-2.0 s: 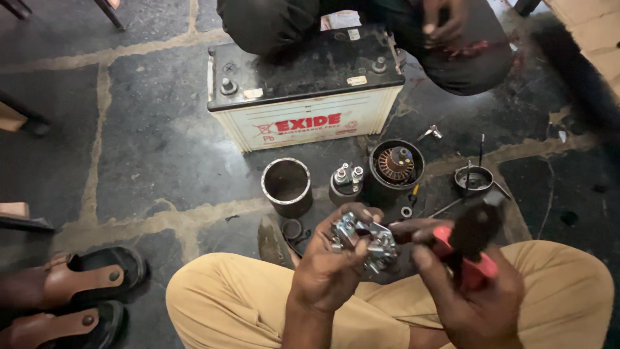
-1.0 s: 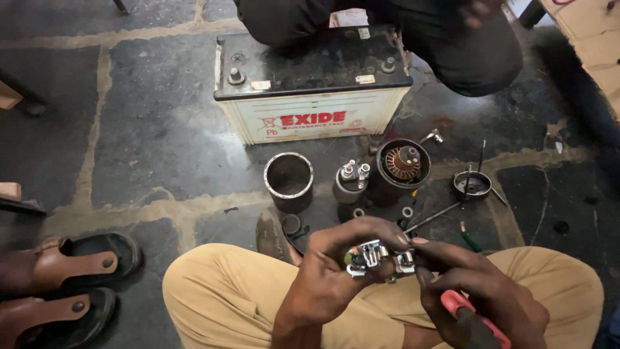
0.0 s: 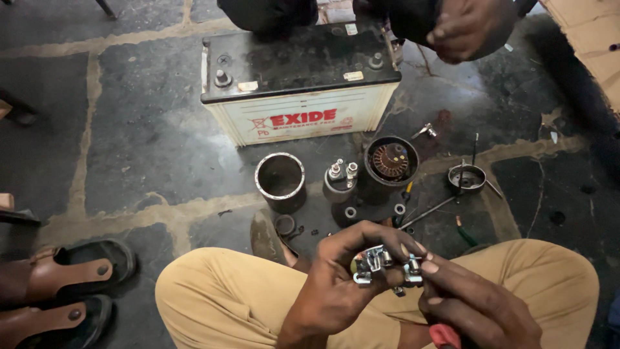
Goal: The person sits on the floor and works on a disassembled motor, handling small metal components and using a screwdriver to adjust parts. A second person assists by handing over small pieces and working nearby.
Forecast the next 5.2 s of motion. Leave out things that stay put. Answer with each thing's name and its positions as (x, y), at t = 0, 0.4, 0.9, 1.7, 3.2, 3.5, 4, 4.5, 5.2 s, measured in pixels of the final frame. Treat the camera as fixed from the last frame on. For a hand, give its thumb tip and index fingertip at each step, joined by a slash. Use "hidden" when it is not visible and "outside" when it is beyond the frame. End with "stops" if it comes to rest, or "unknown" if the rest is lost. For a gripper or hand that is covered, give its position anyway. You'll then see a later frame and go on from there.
round metal brush holder plate: (387, 266) (390, 266) (398, 270) (356, 247) (368, 266) (363, 251) (368, 235) stops
red-handled pliers: (446, 336) (450, 334) (463, 343) (478, 273) (497, 305) (492, 291) (483, 248) stops
left hand: (405, 275)/(401, 252) (412, 276)/(406, 252) (417, 280)/(412, 256) (362, 257)/(358, 227) (389, 276)/(381, 256) (381, 261)/(374, 238) (374, 239)/(369, 208) (379, 242)/(374, 214) (380, 243)/(374, 214)
right hand: (429, 312)/(435, 299) (435, 311)/(443, 290) (439, 304)/(449, 298) (491, 271)/(468, 226) (503, 327)/(467, 278) (485, 312)/(456, 275) (497, 272)/(472, 224) (505, 259)/(458, 231) (499, 265)/(474, 227)

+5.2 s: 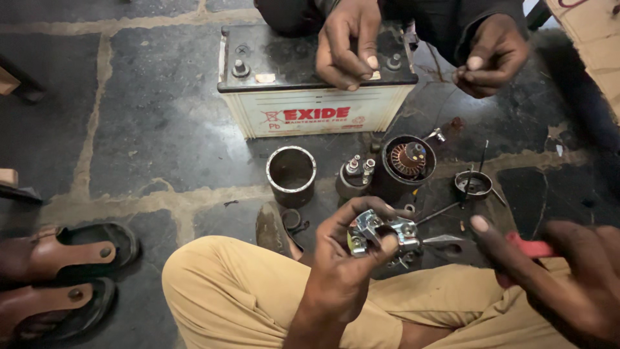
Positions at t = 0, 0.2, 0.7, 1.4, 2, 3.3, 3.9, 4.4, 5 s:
round metal brush holder plate: (384, 237) (384, 238) (396, 275) (386, 240) (384, 249) (378, 242) (392, 271) (382, 233) (383, 226)
red-handled pliers: (494, 252) (500, 257) (528, 294) (507, 250) (505, 264) (505, 256) (520, 278) (494, 297) (438, 284)
left hand: (395, 241)/(389, 212) (400, 243)/(393, 216) (403, 273)/(416, 261) (398, 247)/(389, 218) (404, 258)/(392, 233) (397, 247)/(383, 225) (409, 267)/(411, 249) (401, 236)/(389, 217) (402, 226)/(391, 203)
right hand: (506, 270)/(484, 231) (521, 294)/(493, 235) (531, 316)/(506, 295) (515, 304)/(494, 218) (510, 302)/(488, 239) (527, 289)/(487, 232) (520, 300)/(493, 258) (460, 297)/(453, 270) (422, 287)/(423, 255)

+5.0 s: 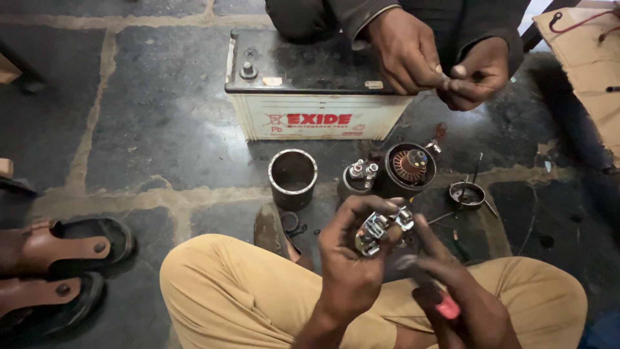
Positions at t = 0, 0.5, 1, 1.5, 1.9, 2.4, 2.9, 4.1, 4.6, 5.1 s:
round metal brush holder plate: (384, 230) (381, 221) (369, 232) (370, 237) (378, 248) (392, 274) (407, 260) (399, 200) (357, 173) (350, 172)
red-handled pliers: (434, 289) (470, 266) (483, 231) (424, 210) (406, 209) (429, 219) stops
left hand: (402, 231)/(392, 208) (393, 217)/(386, 193) (378, 227)/(364, 182) (331, 211)/(373, 182) (348, 224)/(377, 199) (424, 290)/(396, 252) (404, 289)/(376, 234) (397, 219)/(404, 188) (349, 196)/(360, 169) (336, 192)/(352, 171)
right hand: (419, 292)/(420, 259) (444, 269)/(445, 240) (462, 219)/(481, 205) (417, 216)/(435, 202) (403, 218)/(420, 206) (410, 279)/(390, 244) (423, 258)/(436, 242) (521, 144)/(528, 131) (471, 109)/(499, 82) (484, 105)/(514, 77)

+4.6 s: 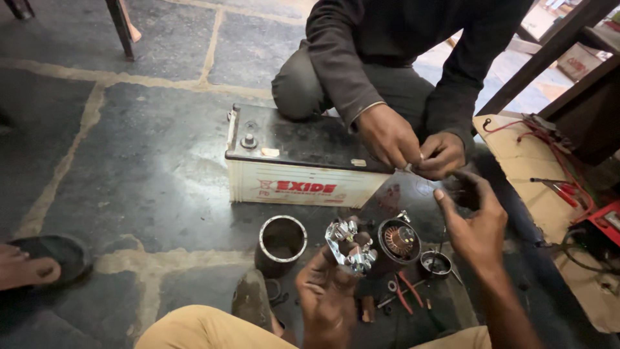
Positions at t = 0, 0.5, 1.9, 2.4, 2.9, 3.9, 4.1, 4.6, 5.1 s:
round metal brush holder plate: (351, 245) (345, 244) (351, 247) (372, 255) (373, 262) (398, 285) (398, 290) (394, 284) (402, 286)
left hand: (346, 268)/(351, 241) (334, 264)/(346, 242) (337, 267)/(346, 249) (359, 271)/(371, 260) (338, 270)/(369, 250) (356, 293)/(395, 284) (357, 298)/(392, 288) (365, 298)/(401, 272) (381, 297)/(395, 270)
right hand: (437, 192)/(456, 173) (448, 192)/(468, 172) (500, 242)/(518, 224) (385, 281)/(388, 256) (404, 291)/(415, 268) (397, 330)/(409, 301) (390, 343)/(395, 320) (391, 338)/(395, 322) (400, 318)/(418, 319)

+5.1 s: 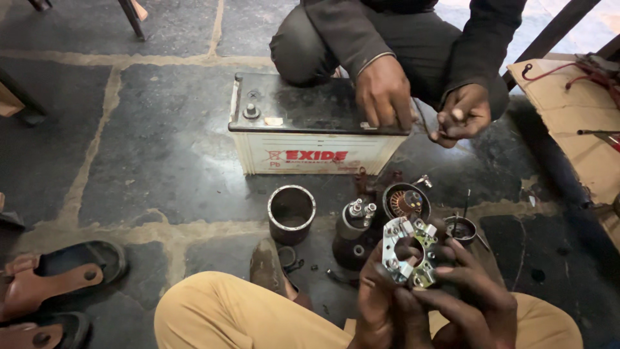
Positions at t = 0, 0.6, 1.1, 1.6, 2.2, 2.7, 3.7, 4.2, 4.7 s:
round metal brush holder plate: (410, 251) (348, 214) (352, 212) (357, 211) (384, 221) (397, 223) (401, 241) (387, 234) (393, 239)
thin copper wire strand: hidden hidden hidden hidden hidden (421, 224) (389, 278) (414, 266) hidden
left hand: (389, 262)/(407, 235) (328, 233)/(345, 205) (341, 230)/(350, 221) (339, 220)/(355, 203) (375, 244)/(386, 214) (390, 243)/(401, 217) (398, 265)/(399, 224) (388, 256)/(386, 223) (412, 265)/(394, 245)
right hand: (405, 283)/(423, 284) (478, 148)/(495, 128) (437, 129)/(448, 108) (511, 96)/(499, 96) (417, 260)/(407, 242) (444, 225)/(447, 210) (429, 246)/(441, 231) (426, 280)/(434, 268) (400, 312)/(431, 251)

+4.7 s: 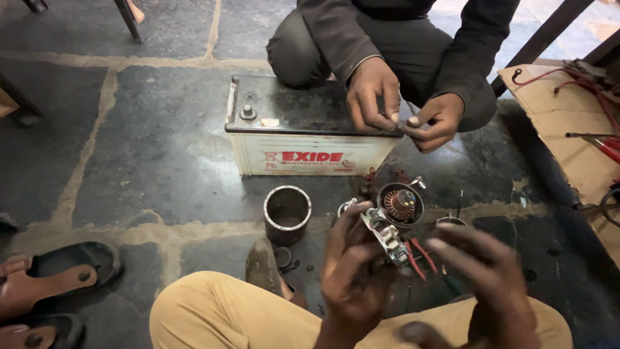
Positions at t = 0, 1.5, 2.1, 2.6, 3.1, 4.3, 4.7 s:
round metal brush holder plate: (387, 238) (384, 248) (395, 251) (384, 254) (404, 255) (371, 239) (384, 240)
left hand: (405, 263)/(387, 244) (406, 274)/(389, 254) (373, 282)/(385, 234) (380, 265)/(399, 241) (415, 273)/(404, 229) (380, 261)/(375, 239) (384, 265)/(380, 244)
right hand: (393, 308)/(424, 248) (408, 280)/(415, 267) (425, 276)/(433, 268) (415, 284)/(419, 274) (436, 280)/(451, 261) (400, 269)/(407, 260) (410, 273)/(409, 265)

